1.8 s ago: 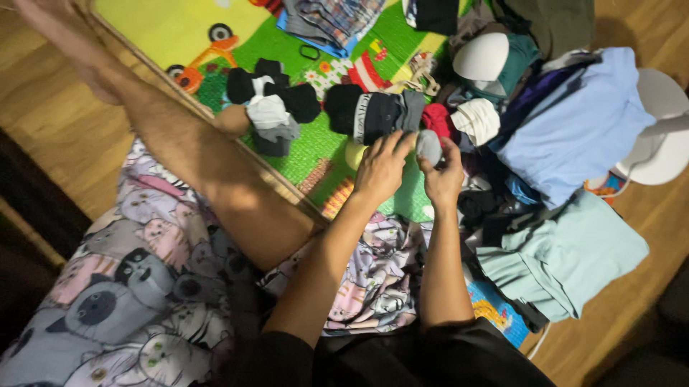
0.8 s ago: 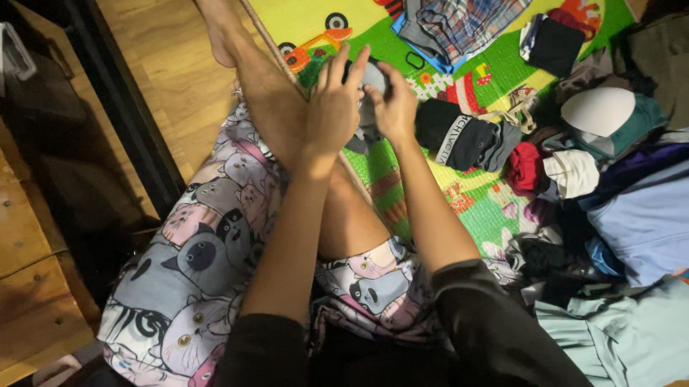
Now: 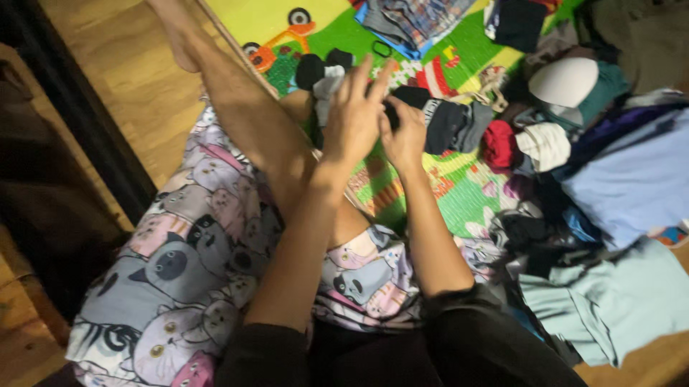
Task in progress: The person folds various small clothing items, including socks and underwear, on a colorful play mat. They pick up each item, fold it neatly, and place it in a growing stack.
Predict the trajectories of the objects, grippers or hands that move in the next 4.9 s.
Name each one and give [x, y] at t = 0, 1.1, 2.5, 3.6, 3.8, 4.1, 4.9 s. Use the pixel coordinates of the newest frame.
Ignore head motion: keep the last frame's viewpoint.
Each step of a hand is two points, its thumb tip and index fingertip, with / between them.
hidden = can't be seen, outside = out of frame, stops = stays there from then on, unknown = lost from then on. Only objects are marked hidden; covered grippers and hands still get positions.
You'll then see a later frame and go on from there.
white striped socks: hidden hidden [487, 174] [447, 142] [400, 110] [329, 83] [339, 92]
left hand: [379, 110]/[390, 62] [496, 203]/[522, 172] [487, 193]/[505, 159] [422, 142]/[442, 108] [387, 118]/[398, 75] [325, 111]/[322, 76] [343, 121]/[345, 97]
right hand: [381, 115]/[390, 99] [525, 190]/[538, 199] [475, 191]/[519, 172] [437, 161]/[469, 131] [387, 131]/[415, 95] [323, 111]/[329, 71] [346, 122]/[356, 76]

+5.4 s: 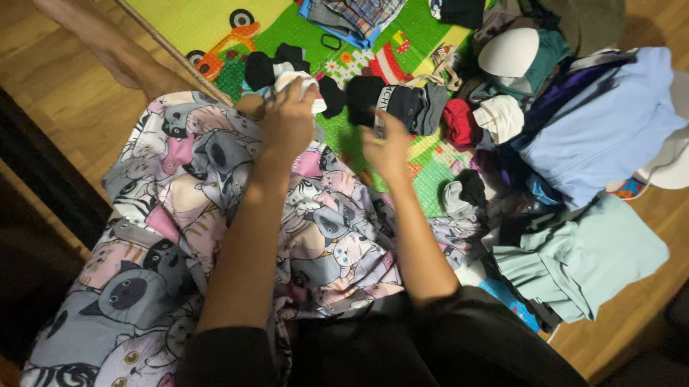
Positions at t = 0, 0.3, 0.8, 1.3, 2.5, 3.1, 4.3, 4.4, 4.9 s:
black socks: [472, 188] [478, 175] [477, 181] [462, 156] [292, 62] [296, 61] [319, 74] [315, 73] [316, 79]
left hand: [307, 108]/[313, 83] [418, 143]/[434, 119] [482, 198]/[498, 178] [449, 171]/[471, 147] [282, 100]/[276, 70] [283, 100]/[281, 72] [297, 65]/[292, 48] [289, 66]/[285, 51] [295, 79]/[288, 48]
right hand: [364, 129]/[376, 109] [475, 174]/[485, 166] [476, 195]/[498, 184] [472, 170]/[486, 159] [295, 105]/[309, 58] [298, 87]/[319, 44] [326, 88]/[326, 37] [331, 93]/[332, 45] [334, 97]/[339, 64]

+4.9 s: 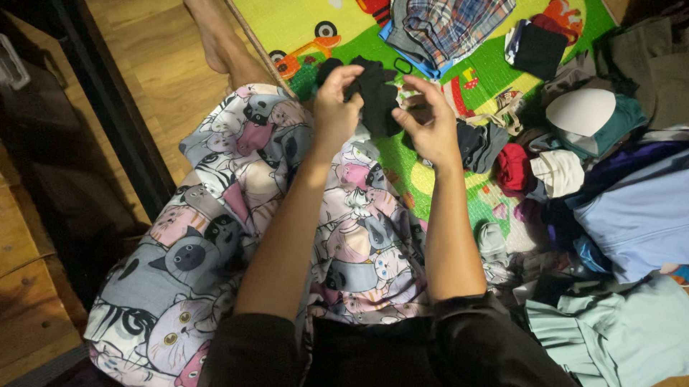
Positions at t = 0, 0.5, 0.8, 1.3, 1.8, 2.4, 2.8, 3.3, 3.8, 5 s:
black socks: [376, 97] [377, 109] [390, 118] [406, 116] [393, 123] [400, 116] [383, 121] [384, 103] [368, 91] [371, 93]
pale grey socks: [492, 240] [492, 240] [492, 240] [492, 240] [492, 240] [492, 240] [492, 240] [492, 240] [492, 240] [513, 216]
left hand: [361, 93]/[362, 64] [360, 93]/[364, 75] [373, 93]/[387, 88] [402, 121]/[390, 95] [373, 96]/[386, 99] [409, 142]/[403, 100] [371, 88]/[385, 96] [395, 105]/[385, 85] [357, 93]/[361, 71] [492, 213]/[513, 182]
right hand: [395, 117]/[407, 87] [396, 122]/[408, 124] [421, 105]/[420, 107] [431, 92]/[424, 96] [418, 92]/[415, 94] [431, 89]/[427, 91] [412, 89]/[409, 93] [405, 84]/[399, 83] [380, 90]/[379, 79] [491, 220]/[505, 210]

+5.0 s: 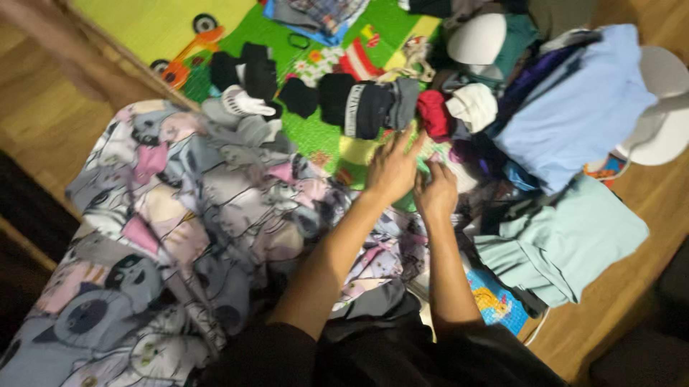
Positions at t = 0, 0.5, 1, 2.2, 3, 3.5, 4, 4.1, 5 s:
pale grey socks: [435, 163] [437, 174] [271, 87] [243, 100] stops
white underwear: [473, 106] [473, 106] [473, 106] [473, 106] [475, 106] [463, 111] [407, 147] [405, 147] [402, 153]
left hand: [414, 165]/[423, 131] [409, 176]/[419, 150] [259, 97]/[255, 60] [333, 116]/[330, 84] [373, 141]/[389, 108] [407, 154]/[417, 116] [404, 153]/[393, 125] [398, 148]/[386, 125] [398, 166]/[393, 131]
right hand: [418, 173]/[428, 159] [430, 188]/[444, 168] [284, 109]/[288, 78] [366, 99]/[378, 81] [473, 130]/[490, 107] [478, 135]/[480, 123] [418, 156]/[416, 134] [412, 160]/[410, 135] [404, 148]/[415, 157]

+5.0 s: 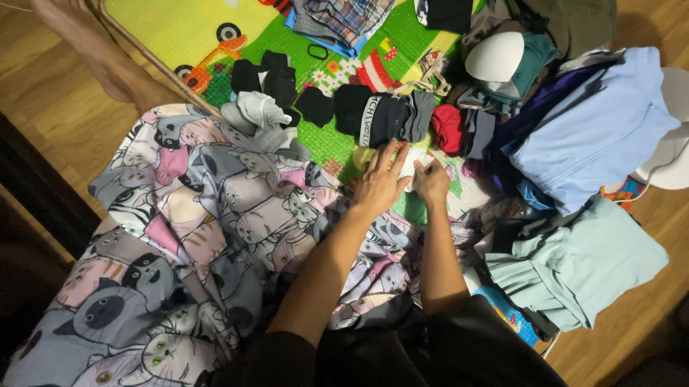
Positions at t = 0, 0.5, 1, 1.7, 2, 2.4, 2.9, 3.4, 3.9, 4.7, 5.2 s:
slate grey underwear: [479, 133] [477, 128] [457, 139] [394, 167] [392, 166] [392, 173] [390, 187] [393, 170] [397, 186] stops
black underwear with lettered waistband: [380, 119] [380, 119] [380, 119] [380, 119] [380, 119] [380, 119] [378, 136] [369, 179] [376, 180] [350, 188] [350, 188]
red underwear: [447, 129] [447, 129] [447, 129] [447, 129] [447, 129] [447, 129] [447, 129] [447, 129] [447, 129] [465, 120] [378, 143]
left hand: [410, 179]/[407, 144] [409, 181]/[409, 145] [407, 172]/[406, 138] [388, 181]/[382, 152] [384, 181]/[386, 155] [384, 176]/[384, 150] [371, 168]/[366, 136] [360, 148]/[350, 129] [384, 172]/[385, 152] [399, 163]/[387, 130] [367, 147]/[362, 130]
right hand: [416, 161]/[427, 170] [459, 149]/[488, 133] [467, 160]/[477, 149] [403, 180]/[409, 168] [386, 180]/[393, 157] [388, 180]/[395, 161] [384, 144]/[399, 140] [379, 176]/[385, 166] [441, 155]/[443, 147] [471, 137]/[475, 128] [392, 158]/[386, 146]

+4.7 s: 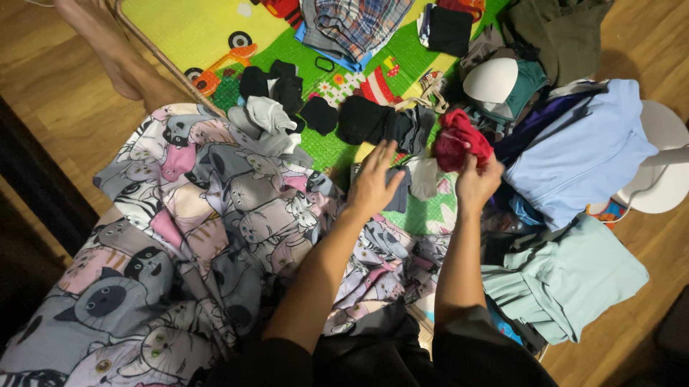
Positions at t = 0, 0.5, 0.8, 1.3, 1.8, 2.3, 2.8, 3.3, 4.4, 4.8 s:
red underwear: [467, 135] [384, 152] [378, 160] [381, 191] [382, 189] [383, 204] stops
maroon underwear: [449, 152] [449, 152] [449, 152] [449, 152] [465, 149] [460, 150] [415, 172] [401, 185] stops
blue folded underwear: hidden hidden hidden hidden hidden hidden [461, 147] [461, 147] [454, 147] [445, 164]
left hand: [403, 173]/[392, 141] [371, 156]/[367, 139] [368, 160]/[368, 146] [378, 182]/[371, 159] [370, 168]/[365, 148] [378, 174]/[377, 153] [388, 175]/[385, 151] stops
right hand: [471, 152]/[476, 144] [396, 168]/[390, 156] [381, 175]/[377, 175] [397, 191]/[404, 193] [464, 155]/[462, 170] [455, 158]/[462, 169] [419, 192]/[428, 191] [410, 196]/[411, 195] [458, 155]/[464, 165] [448, 180]/[452, 192]

